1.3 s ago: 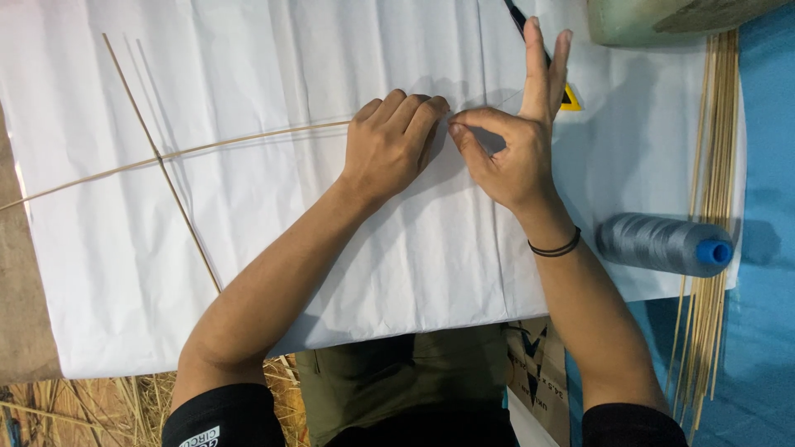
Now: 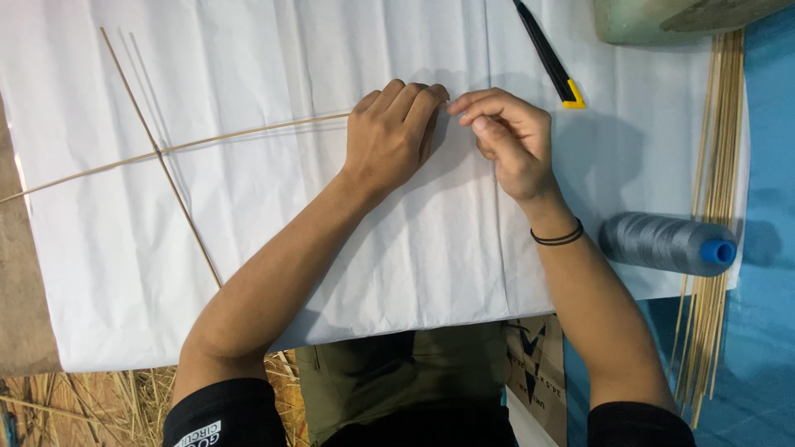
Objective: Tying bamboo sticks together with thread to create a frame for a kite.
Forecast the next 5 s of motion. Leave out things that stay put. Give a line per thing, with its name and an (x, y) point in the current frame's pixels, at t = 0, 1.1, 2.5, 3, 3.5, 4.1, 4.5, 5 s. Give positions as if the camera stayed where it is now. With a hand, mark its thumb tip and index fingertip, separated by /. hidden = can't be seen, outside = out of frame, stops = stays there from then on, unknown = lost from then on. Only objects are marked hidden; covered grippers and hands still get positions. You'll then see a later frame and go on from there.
thin grey thread strand: (452, 104) (454, 102) (455, 97) (461, 97) (464, 126) (468, 135) (467, 140) (445, 177)
left hand: (436, 97)/(439, 94) (445, 100)/(442, 100) (438, 100)/(437, 94) (441, 100)/(434, 90) (426, 92)/(429, 86) (423, 91)/(425, 87) (419, 92)/(425, 83) (427, 93)/(427, 79)
right hand: (476, 121)/(463, 122) (452, 109)/(457, 82) (443, 122)/(467, 84) (448, 127)/(470, 92) (454, 149)/(476, 128) (480, 148)/(487, 152) (484, 154)/(499, 177) (478, 154)/(505, 167)

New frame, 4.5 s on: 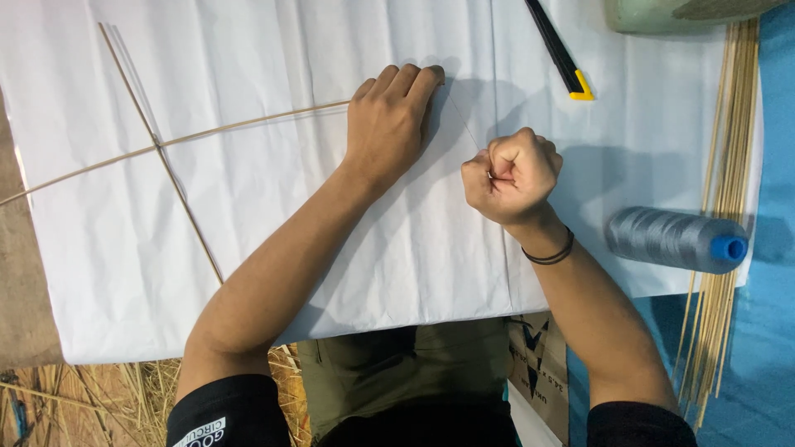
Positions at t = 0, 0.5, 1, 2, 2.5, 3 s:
crossed bamboo kite frame: (159, 145) (160, 147) (188, 127) (144, 162) (125, 148) (86, 139)
thin grey thread strand: (465, 122) (442, 160) (379, 268) (379, 268) (379, 268) (560, 324)
left hand: (426, 84)/(432, 76) (434, 85)/(434, 71) (442, 70)/(441, 54) (426, 379)/(431, 316) (391, 362)/(387, 318) (364, 339)/(346, 321)
right hand: (489, 147)/(504, 170) (483, 147)/(511, 161) (488, 257)/(489, 251) (385, 372)/(397, 392) (489, 210)/(503, 197) (604, 264)/(590, 265)

